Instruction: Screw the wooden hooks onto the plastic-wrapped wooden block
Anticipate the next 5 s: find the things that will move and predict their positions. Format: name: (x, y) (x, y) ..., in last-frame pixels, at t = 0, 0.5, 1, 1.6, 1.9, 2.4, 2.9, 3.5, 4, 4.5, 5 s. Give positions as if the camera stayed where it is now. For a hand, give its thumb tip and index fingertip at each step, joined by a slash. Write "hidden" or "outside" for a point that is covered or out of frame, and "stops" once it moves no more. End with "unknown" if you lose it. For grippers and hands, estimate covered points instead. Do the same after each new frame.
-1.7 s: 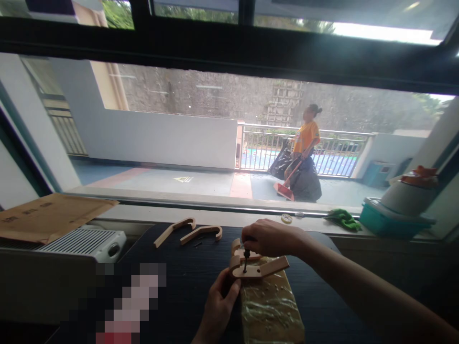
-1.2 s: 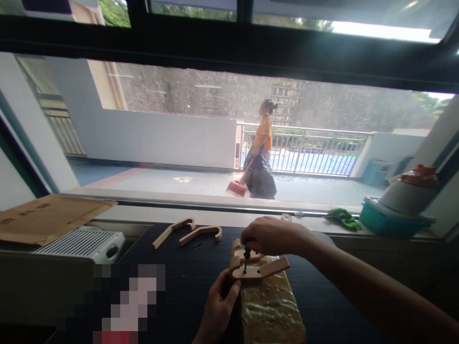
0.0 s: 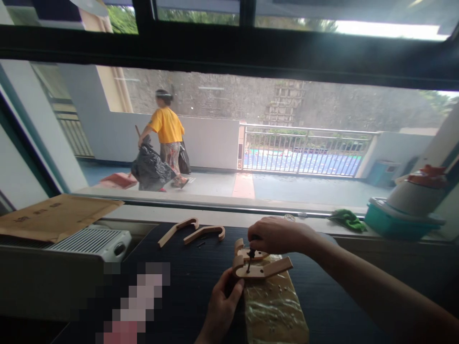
right hand: (254, 245)/(252, 247) (254, 244)/(250, 249) (257, 245)/(251, 250) (253, 249)/(249, 249) (253, 246)/(254, 252) (255, 249)/(249, 253) (250, 247)/(249, 249) (250, 242)/(253, 249) (252, 255)/(250, 260) (255, 251)/(249, 253) (250, 247)/(251, 250)

